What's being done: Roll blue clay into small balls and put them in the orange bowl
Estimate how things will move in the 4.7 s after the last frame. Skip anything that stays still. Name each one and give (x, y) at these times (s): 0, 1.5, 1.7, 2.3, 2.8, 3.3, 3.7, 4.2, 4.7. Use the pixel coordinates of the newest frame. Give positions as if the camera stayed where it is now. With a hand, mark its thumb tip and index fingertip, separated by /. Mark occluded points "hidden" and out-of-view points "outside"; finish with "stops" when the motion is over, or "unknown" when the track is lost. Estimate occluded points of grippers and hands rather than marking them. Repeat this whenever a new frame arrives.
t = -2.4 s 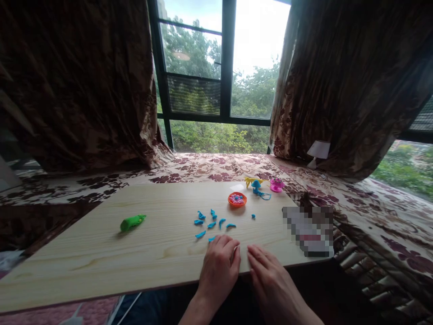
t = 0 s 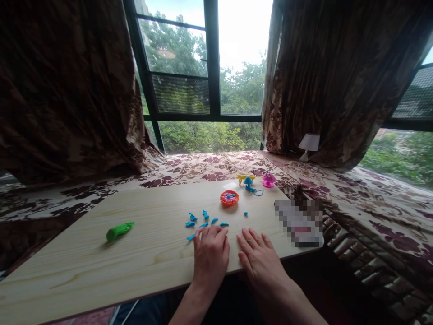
blue clay piece: (224, 225) (243, 236) hidden hidden hidden hidden (242, 240) hidden hidden
left hand: (225, 238)/(231, 232) (238, 236)/(243, 237) (219, 241)/(221, 239) (201, 256)/(204, 251) stops
right hand: (241, 252)/(237, 236) (250, 236)/(241, 234) (251, 235)/(243, 235) (245, 263)/(245, 240) (249, 262)/(252, 237) (244, 262)/(240, 240) (240, 265)/(238, 242) (233, 260)/(229, 243) (234, 265)/(229, 245)

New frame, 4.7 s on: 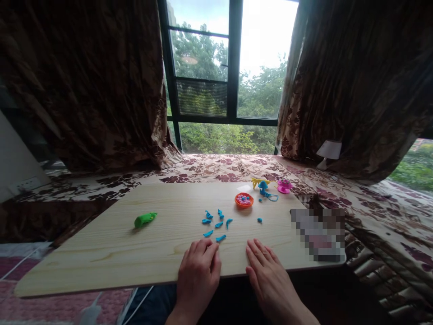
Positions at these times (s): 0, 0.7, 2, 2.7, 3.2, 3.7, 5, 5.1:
blue clay piece: (229, 222) (229, 222) (242, 247) (244, 243) hidden hidden hidden hidden

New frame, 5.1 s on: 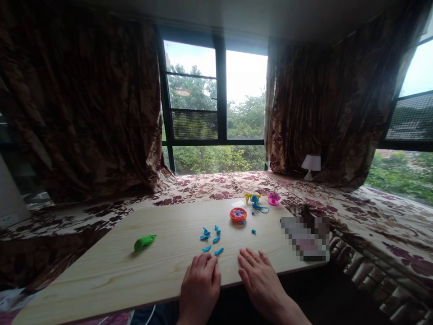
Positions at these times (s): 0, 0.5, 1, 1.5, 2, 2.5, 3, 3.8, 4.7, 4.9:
left hand: (216, 268)/(221, 261) (216, 267)/(221, 261) (217, 267)/(221, 261) (217, 267)/(221, 261) (216, 267)/(221, 262) (216, 268)/(222, 262) (214, 266)/(219, 257) (188, 257)/(191, 254) stops
right hand: (244, 271)/(237, 257) (244, 267)/(239, 254) (245, 260)/(242, 248) (239, 267)/(239, 248) (240, 262)/(235, 251) (240, 261)/(234, 250) (244, 255)/(240, 244) (241, 262)/(235, 249) (243, 267)/(245, 251) (241, 262)/(240, 248)

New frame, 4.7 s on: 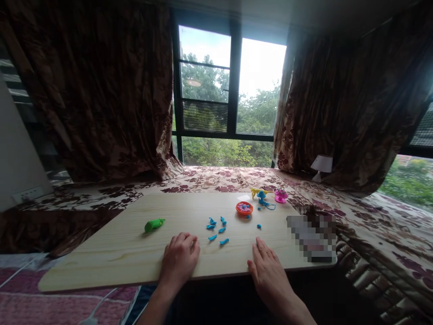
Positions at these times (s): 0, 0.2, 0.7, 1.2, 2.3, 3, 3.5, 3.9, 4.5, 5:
right hand: (248, 259)/(250, 243) (247, 253)/(246, 240) (238, 252)/(234, 239) (228, 246)/(220, 241) (251, 272)/(246, 253) (247, 258)/(242, 246) (243, 260)/(244, 245) (242, 266)/(241, 249) (234, 259)/(236, 243) (233, 258)/(235, 242)

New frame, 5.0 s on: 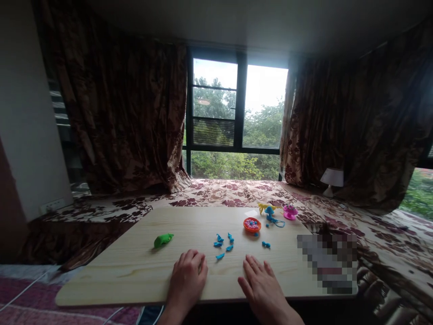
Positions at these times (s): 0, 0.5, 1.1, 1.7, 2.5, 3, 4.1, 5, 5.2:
right hand: (243, 279)/(245, 262) (243, 274)/(245, 258) (250, 267)/(249, 255) (258, 282)/(258, 261) (256, 255)/(248, 253) (232, 252)/(231, 254) (268, 267)/(264, 267) (273, 288)/(265, 279) (264, 301)/(258, 280)

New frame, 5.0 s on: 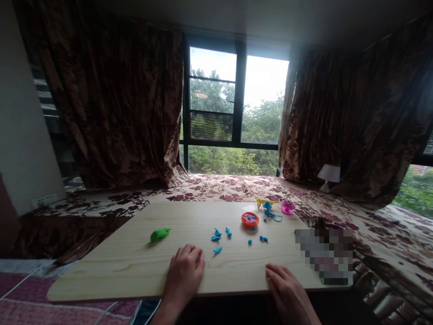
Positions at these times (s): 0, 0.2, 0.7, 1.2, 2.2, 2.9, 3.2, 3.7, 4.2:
right hand: (270, 281)/(262, 273) (261, 294)/(255, 274) (259, 293)/(255, 268) (251, 279)/(249, 260) (249, 275)/(247, 258) (258, 286)/(257, 262) (248, 272)/(245, 256) (248, 270)/(243, 256) (251, 273)/(247, 257)

